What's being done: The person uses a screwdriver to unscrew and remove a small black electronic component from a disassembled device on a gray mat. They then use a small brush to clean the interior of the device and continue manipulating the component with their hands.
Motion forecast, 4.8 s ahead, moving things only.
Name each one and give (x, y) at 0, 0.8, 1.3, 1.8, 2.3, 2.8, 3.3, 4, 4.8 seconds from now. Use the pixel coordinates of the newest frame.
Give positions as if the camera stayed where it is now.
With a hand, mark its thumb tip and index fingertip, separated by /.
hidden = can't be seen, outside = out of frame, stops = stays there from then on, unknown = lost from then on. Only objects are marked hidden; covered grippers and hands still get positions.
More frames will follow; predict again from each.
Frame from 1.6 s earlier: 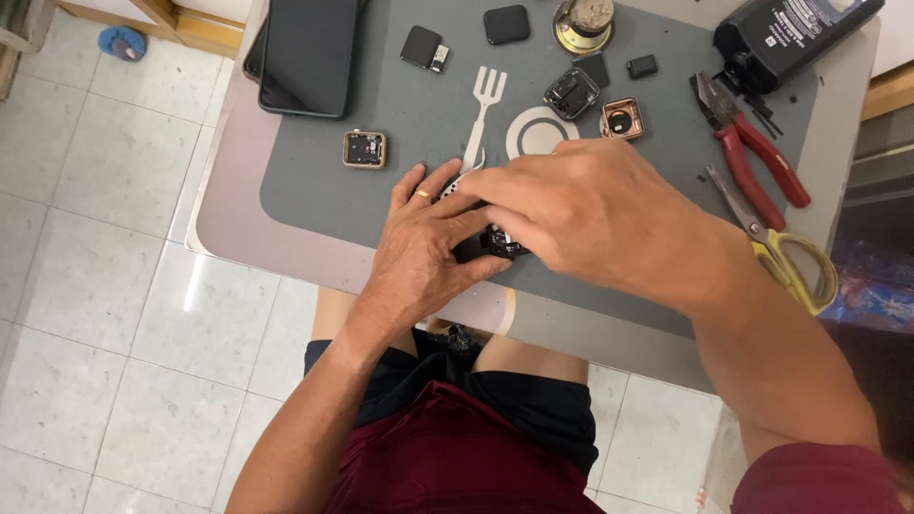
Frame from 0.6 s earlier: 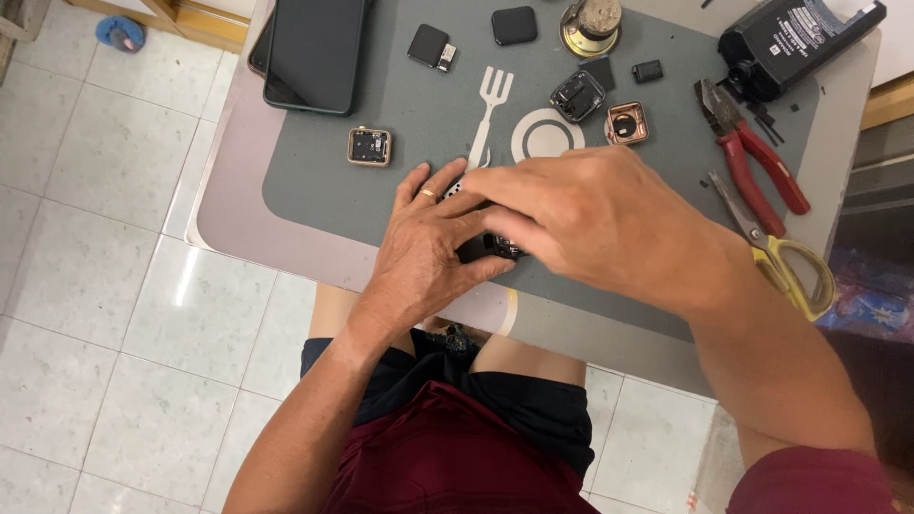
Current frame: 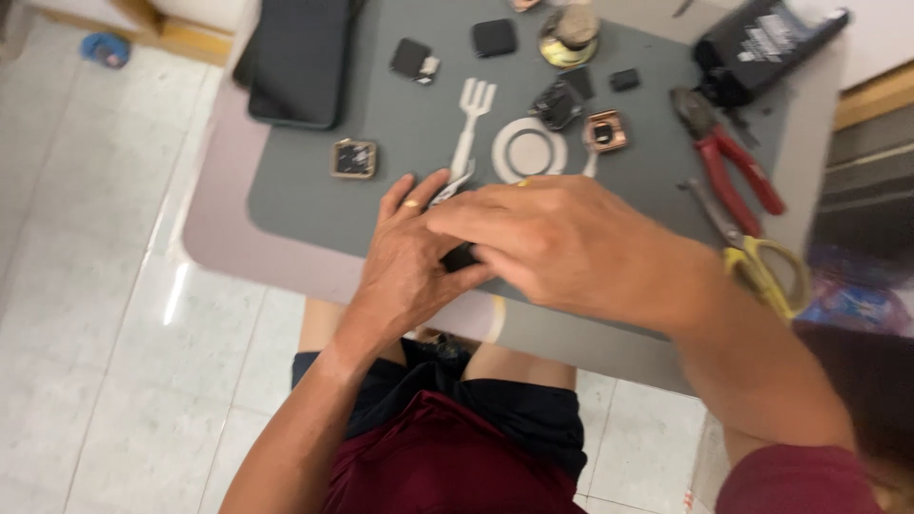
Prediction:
small black device with exposed circuitry: (461, 257) (460, 260) (464, 256) (483, 249) stops
left hand: (497, 260)/(489, 213) (497, 266)/(481, 248) (496, 263)/(483, 227) (496, 269)/(495, 225) (495, 270)/(496, 216) (497, 271)/(491, 221) stops
right hand: (482, 239)/(429, 221) (498, 215)/(492, 229) (495, 221)/(441, 211) (482, 216)/(450, 202) (507, 227)/(443, 220) (473, 220)/(467, 192) (501, 221)/(436, 209) (495, 226)/(431, 218) (481, 199)/(468, 204)

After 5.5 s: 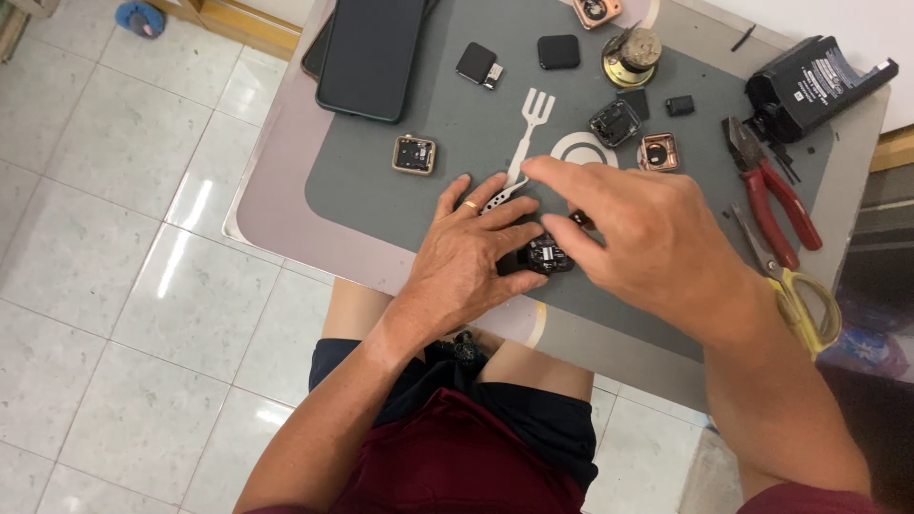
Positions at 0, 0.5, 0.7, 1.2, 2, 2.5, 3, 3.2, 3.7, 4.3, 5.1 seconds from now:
black precision screwdriver: (581, 218) (583, 227) (588, 229) (580, 225) (588, 224) (592, 223) (589, 225) (594, 228) (597, 233) (600, 238) (685, 173)
left hand: (542, 280)/(542, 228) (541, 279)/(540, 230) (541, 276)/(538, 229) (541, 273)/(539, 231) (543, 270)/(543, 225) (545, 274)/(541, 227) (543, 272)/(539, 226) (544, 271)/(540, 224) (543, 271)/(548, 225) (542, 273)/(550, 220) (538, 223)/(528, 178)
right hand: (561, 205)/(533, 171) (585, 224)/(539, 186) (576, 217)/(535, 198) (563, 221)/(541, 182) (586, 231)/(536, 194) (577, 216)/(549, 177) (586, 226)/(542, 183) (592, 230)/(546, 189) (593, 241)/(533, 205) (597, 241)/(549, 211) (682, 175)/(669, 125)

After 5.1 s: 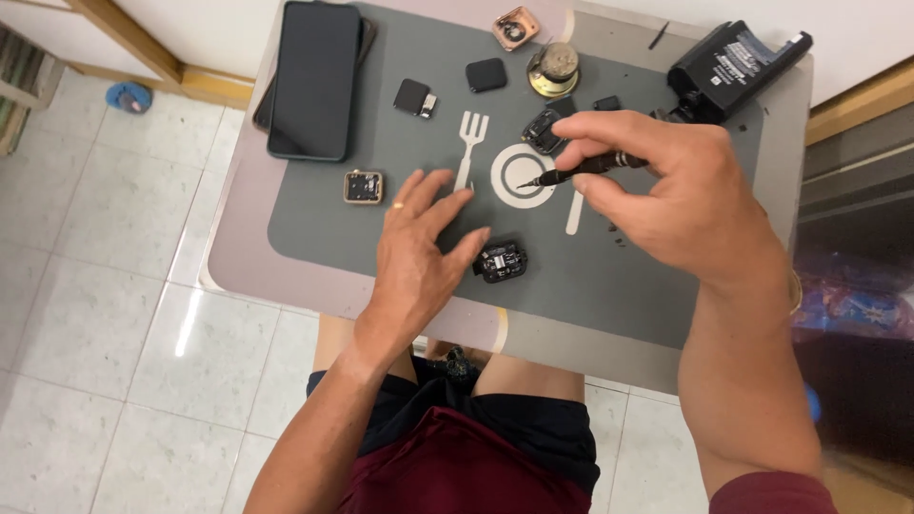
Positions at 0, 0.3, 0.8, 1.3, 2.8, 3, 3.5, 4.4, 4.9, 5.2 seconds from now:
black precision screwdriver: (586, 168) (589, 165) hidden hidden (693, 329) (627, 302) (586, 285) (582, 289) (580, 294) (563, 293)
left hand: (485, 232)/(469, 192) (518, 201)/(505, 171) (516, 157)/(511, 164) (567, 42)/(572, 49) (511, 281)/(500, 222) (515, 283)/(498, 234) (511, 292)/(507, 243) stops
right hand: (586, 170)/(559, 128) (588, 163)/(561, 121) (648, 206)/(641, 173) outside (687, 303)/(738, 278) (622, 276)/(654, 253) (578, 256)/(592, 239) (570, 264)/(585, 246) (554, 272)/(574, 258) (554, 281)/(547, 263)

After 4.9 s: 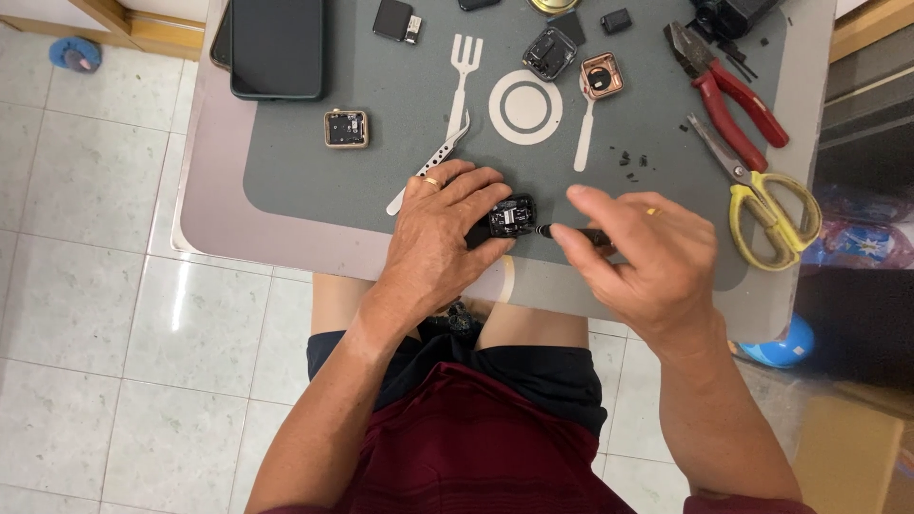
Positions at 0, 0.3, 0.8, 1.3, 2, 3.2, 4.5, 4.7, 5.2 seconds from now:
black precision screwdriver: (586, 236) (568, 235) (576, 235) (555, 238) (561, 238) (552, 247) (573, 240) (556, 244) (570, 239)
right hand: (557, 214)/(579, 196) (557, 224)/(550, 202) (559, 217)/(553, 199) (550, 230)/(532, 212) (554, 219)/(537, 207) (558, 234)/(530, 210) (566, 239)/(557, 188) (564, 246)/(537, 204) (562, 234)/(546, 204)

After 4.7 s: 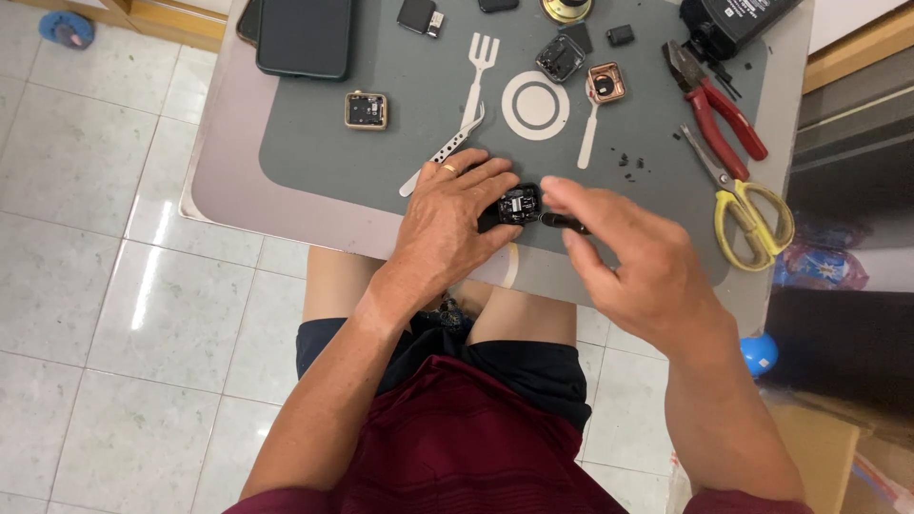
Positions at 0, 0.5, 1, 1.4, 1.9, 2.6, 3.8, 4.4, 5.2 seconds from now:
right hand: (574, 226)/(554, 182) (572, 216)/(562, 182) (571, 222)/(583, 224) (568, 215)/(568, 169) (567, 218)/(553, 182) (572, 221)/(549, 191) (563, 206)/(553, 181) (566, 228)/(546, 191) (569, 234)/(546, 197)

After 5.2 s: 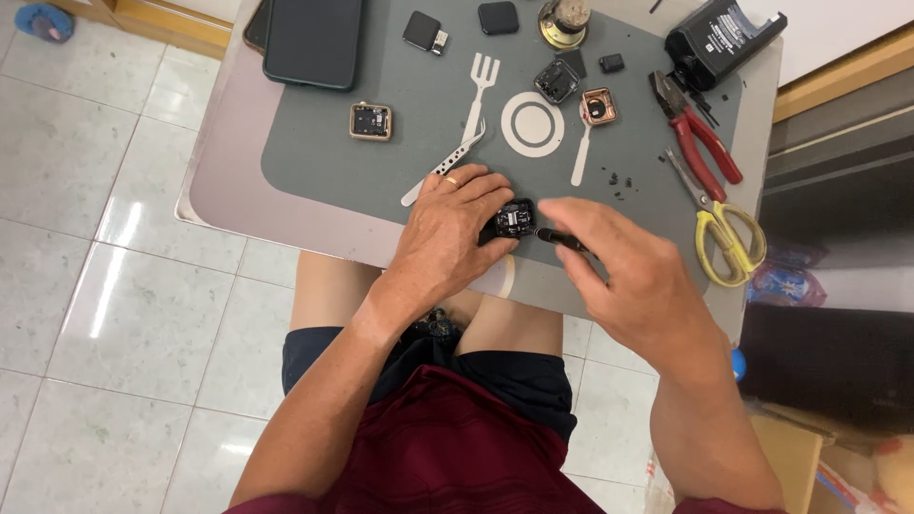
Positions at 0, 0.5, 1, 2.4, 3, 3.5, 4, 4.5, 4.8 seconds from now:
right hand: (566, 248)/(547, 212) (562, 238)/(569, 230) (569, 251)/(583, 171) (559, 231)/(562, 187) (561, 225)/(561, 198) (565, 241)/(548, 190) (561, 229)/(556, 194) (568, 237)/(552, 190) (565, 236)/(552, 195)

